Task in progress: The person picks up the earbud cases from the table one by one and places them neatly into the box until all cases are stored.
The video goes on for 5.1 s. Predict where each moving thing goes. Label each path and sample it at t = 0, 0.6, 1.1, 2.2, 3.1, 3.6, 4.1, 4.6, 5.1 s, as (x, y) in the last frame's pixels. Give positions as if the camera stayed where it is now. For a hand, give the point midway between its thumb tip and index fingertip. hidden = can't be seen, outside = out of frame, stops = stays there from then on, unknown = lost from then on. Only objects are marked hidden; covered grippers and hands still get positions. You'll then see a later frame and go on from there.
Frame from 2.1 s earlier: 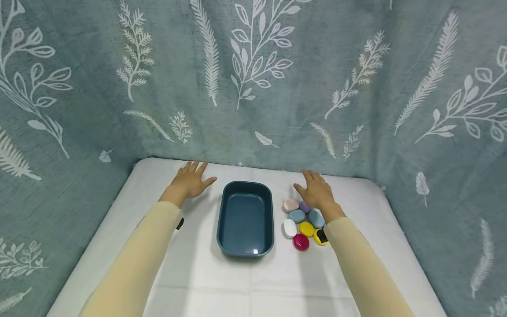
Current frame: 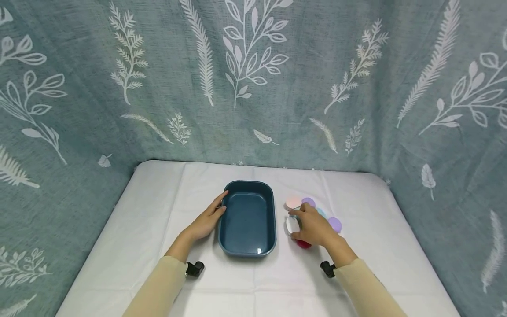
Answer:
white oval earbud case: (292, 225) (292, 225) (291, 221) (270, 213) (247, 223) (237, 228) (234, 232) stops
right hand: (294, 222) (294, 224) (292, 218) (271, 210) (250, 220) (240, 225) (236, 229) (235, 230) (238, 226)

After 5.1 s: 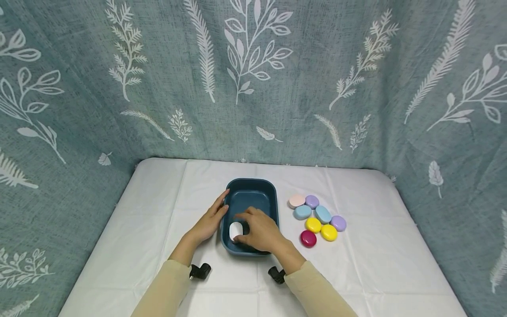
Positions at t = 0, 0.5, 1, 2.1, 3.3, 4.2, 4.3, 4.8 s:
light blue oval earbud case: (303, 212) (303, 212) hidden (303, 211) (302, 211) (302, 206) (301, 205) (296, 204)
right hand: (241, 225) (257, 209) (276, 199) (303, 204) (304, 207) (302, 202) (301, 201) (296, 200)

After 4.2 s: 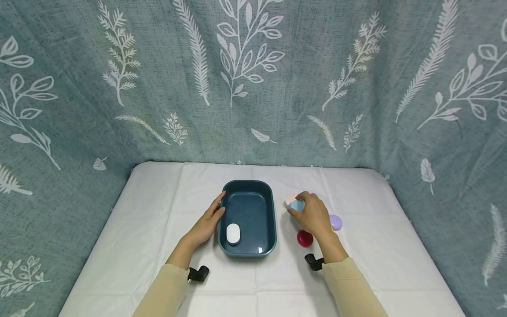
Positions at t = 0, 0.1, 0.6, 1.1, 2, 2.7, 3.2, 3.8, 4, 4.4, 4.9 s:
light blue oval earbud case: (297, 206) (296, 205) (291, 204) (281, 206) (265, 220) (261, 230) stops
right hand: (297, 202) (297, 201) (291, 200) (282, 204) (266, 217) (263, 228) (262, 231) (262, 232) (262, 232) (261, 229) (263, 221)

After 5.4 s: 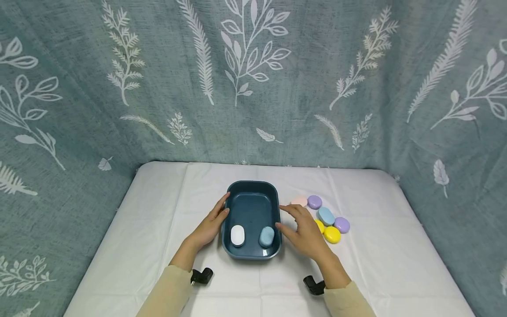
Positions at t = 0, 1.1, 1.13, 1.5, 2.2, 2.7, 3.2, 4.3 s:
yellow round earbud case: (318, 226) (318, 226) (318, 226) (314, 226) (311, 226) (310, 225) (310, 222) (288, 217)
right hand: (283, 214) (315, 219) (315, 219) (316, 221) (313, 221) (312, 219) (310, 217) (290, 213)

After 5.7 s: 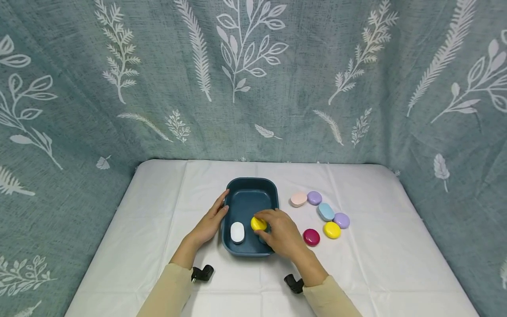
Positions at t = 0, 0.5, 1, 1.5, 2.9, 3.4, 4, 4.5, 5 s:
yellow round earbud case: (258, 224) (253, 226) (252, 229) (252, 233) stops
right hand: (260, 221) (255, 223) (253, 227) (253, 230) (253, 228) (261, 222) (285, 210) (303, 206) (317, 206)

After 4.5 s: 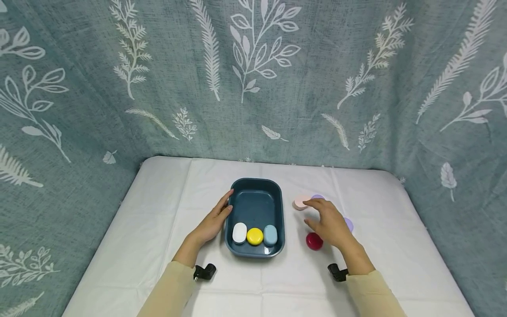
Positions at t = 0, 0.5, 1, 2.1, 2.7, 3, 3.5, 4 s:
light blue oval earbud case: (329, 216) (329, 216) (327, 216) (321, 213) (307, 207) (301, 205) (290, 204) (279, 207)
right hand: (308, 209) (322, 210) (326, 211) (321, 210) (308, 203) (300, 202) (289, 201) (279, 203)

